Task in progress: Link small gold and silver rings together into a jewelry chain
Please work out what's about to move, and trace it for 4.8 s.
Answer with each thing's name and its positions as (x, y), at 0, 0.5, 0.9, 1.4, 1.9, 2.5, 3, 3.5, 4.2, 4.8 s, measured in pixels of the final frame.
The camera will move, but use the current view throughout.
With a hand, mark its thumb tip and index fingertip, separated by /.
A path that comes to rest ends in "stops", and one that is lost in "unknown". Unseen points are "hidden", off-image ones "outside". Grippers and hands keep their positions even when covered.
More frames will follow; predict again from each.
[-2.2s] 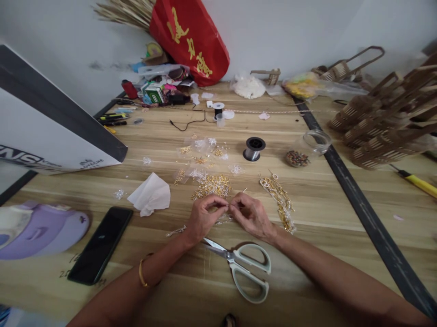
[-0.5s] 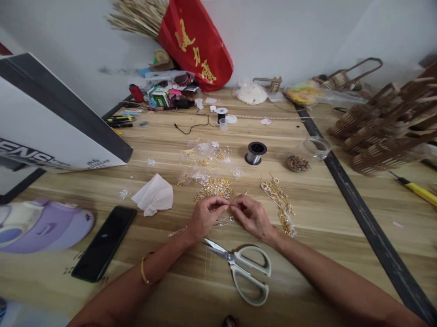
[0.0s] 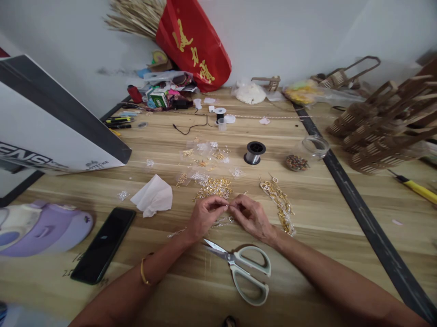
right hand: (232, 208)/(231, 211) (233, 210)/(233, 213) (233, 211)/(232, 213) (234, 210)/(232, 213) (233, 211)/(232, 213) (233, 211)/(232, 213) (232, 210)/(230, 211) (233, 209)/(226, 203) (232, 211)/(229, 206) (232, 211)/(230, 204)

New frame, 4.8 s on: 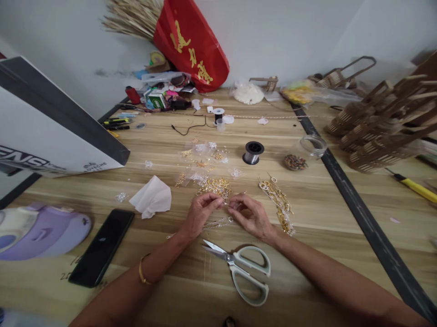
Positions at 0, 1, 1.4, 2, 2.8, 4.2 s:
left hand: (224, 200)/(223, 204) (225, 202)/(222, 207) (221, 198)/(219, 202) (224, 199)/(222, 204) (226, 201)/(229, 200) (214, 194)/(218, 192)
right hand: (230, 211)/(229, 204) (270, 176)/(254, 179) (269, 178)/(255, 180) (231, 209)/(228, 205) (254, 184)/(251, 186) (235, 200)/(234, 202)

